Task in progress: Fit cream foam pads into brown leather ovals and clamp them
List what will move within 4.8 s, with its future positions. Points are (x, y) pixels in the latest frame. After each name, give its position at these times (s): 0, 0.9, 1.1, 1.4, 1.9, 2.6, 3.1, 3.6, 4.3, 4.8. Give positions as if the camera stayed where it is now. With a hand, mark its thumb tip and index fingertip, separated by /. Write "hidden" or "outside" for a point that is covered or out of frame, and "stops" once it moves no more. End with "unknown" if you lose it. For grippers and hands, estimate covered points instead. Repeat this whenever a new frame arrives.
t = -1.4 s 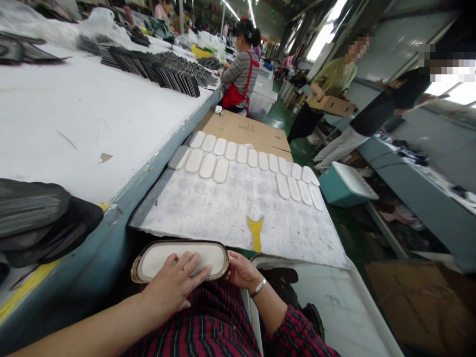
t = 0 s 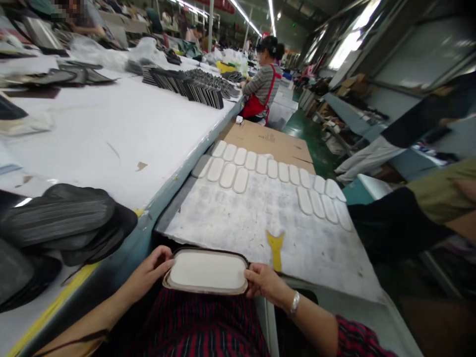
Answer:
left hand: (174, 259)/(170, 260) (232, 260)/(235, 254) (231, 262)/(235, 252) (231, 263)/(237, 260) (231, 263)/(235, 263) (197, 262)/(211, 250) (191, 268)/(201, 257) (179, 267)/(188, 256) (203, 305)/(215, 279) (219, 309)/(221, 302)
right hand: (243, 272)/(249, 279) (247, 258)/(245, 262) (245, 258)/(245, 258) (244, 265)/(245, 265) (238, 255)/(230, 262) (229, 254)/(218, 255) (201, 253)/(193, 257) (185, 253)/(181, 258) (242, 246)/(236, 237) (240, 307)/(236, 308)

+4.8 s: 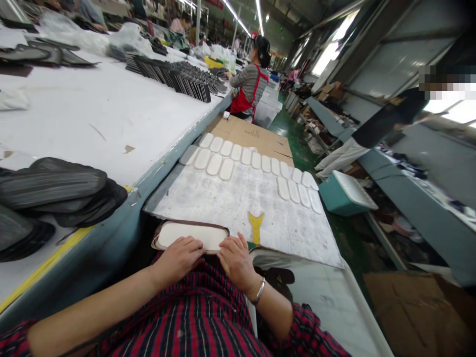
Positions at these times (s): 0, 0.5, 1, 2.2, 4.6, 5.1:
brown leather oval with cream foam pad: (191, 237) (191, 236) (192, 233) (181, 234) (196, 237) (194, 235)
left hand: (202, 258)/(204, 255) (202, 255)/(204, 255) (204, 245)/(207, 246) (163, 242)/(151, 213) (190, 252)/(199, 222) (212, 255)/(217, 225)
right hand: (220, 254)/(216, 257) (221, 252)/(219, 256) (221, 247)/(219, 249) (199, 246)/(202, 223) (257, 221)/(259, 225) (258, 225)/(260, 223)

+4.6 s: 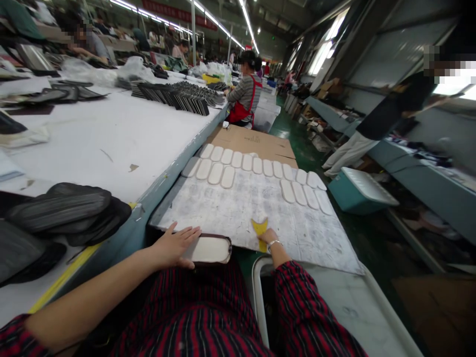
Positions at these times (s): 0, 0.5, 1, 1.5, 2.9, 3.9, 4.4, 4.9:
yellow forked plastic scraper: (261, 233) (265, 226) (249, 253) (240, 243) (248, 257) (257, 251) (241, 254) (241, 257)
left hand: (192, 264)/(200, 232) (214, 267)/(218, 234) (217, 263)/(222, 237) (215, 272)/(221, 229) (219, 275)/(228, 247) (219, 256)/(219, 239) (222, 282)/(226, 232) (221, 270)/(225, 227)
right hand: (262, 228)/(264, 232) (263, 231)/(265, 230) (252, 248)/(252, 256) (231, 230)/(235, 239) (244, 242)/(247, 251) (234, 249)/(242, 253) (230, 239)/(233, 246) (234, 238)/(237, 247)

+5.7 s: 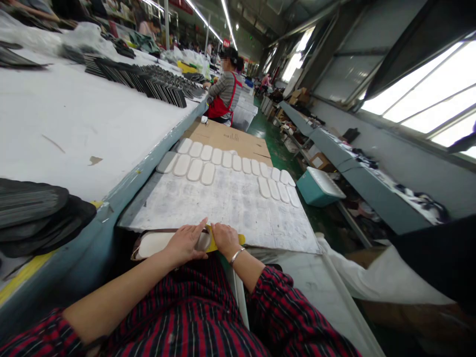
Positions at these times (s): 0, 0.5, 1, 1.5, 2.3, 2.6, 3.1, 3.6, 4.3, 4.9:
yellow forked plastic scraper: (222, 238) (223, 235) (184, 221) (153, 216) (155, 214) (155, 215) (181, 222) (211, 280) (178, 313) (120, 302)
left hand: (206, 253)/(207, 221) (200, 262)/(194, 230) (120, 236)/(144, 232) (119, 241)/(138, 233) (131, 248)/(148, 245) (133, 242)/(148, 239) (140, 240)/(149, 233) (151, 232)/(161, 233) (154, 257)/(144, 234) (104, 248)/(138, 237)
right hand: (213, 225)/(217, 231) (224, 222)/(224, 230) (159, 216)/(175, 221) (123, 233)/(144, 232) (123, 235)/(141, 236) (124, 237)/(144, 237) (156, 230)/(169, 232) (213, 249)/(211, 274) (191, 280)/(194, 285) (125, 286)/(131, 292)

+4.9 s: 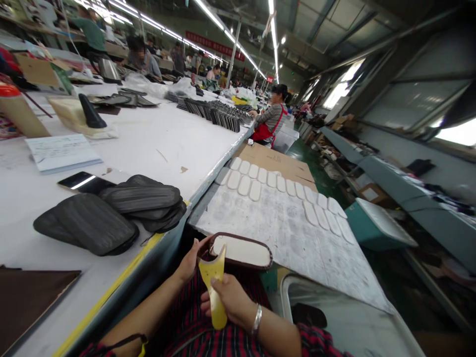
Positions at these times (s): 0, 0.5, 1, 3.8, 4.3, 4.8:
brown leather oval with cream foam pad: (240, 252) (243, 251) (249, 253) (245, 255) (245, 255) (247, 262)
yellow forked plastic scraper: (214, 286) (209, 283) (215, 285) (294, 248) stops
left hand: (198, 237)/(214, 234) (216, 224)/(228, 230) (237, 237)/(231, 239) (215, 249)/(218, 237) (214, 249)/(214, 238) unknown
right hand: (211, 274)/(210, 281) (211, 268)/(204, 280) (215, 271)/(210, 284) (269, 260)/(265, 255) (275, 267)/(271, 256) (271, 270)/(267, 256)

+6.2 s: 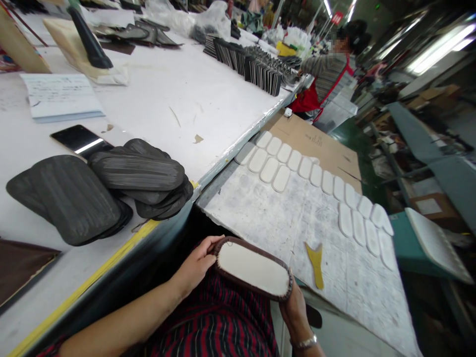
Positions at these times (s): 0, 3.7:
brown leather oval with cream foam pad: (253, 269) (259, 286)
left hand: (217, 260)/(226, 238) (176, 179)/(174, 178)
right hand: (283, 285)/(282, 267) (329, 336)/(313, 311)

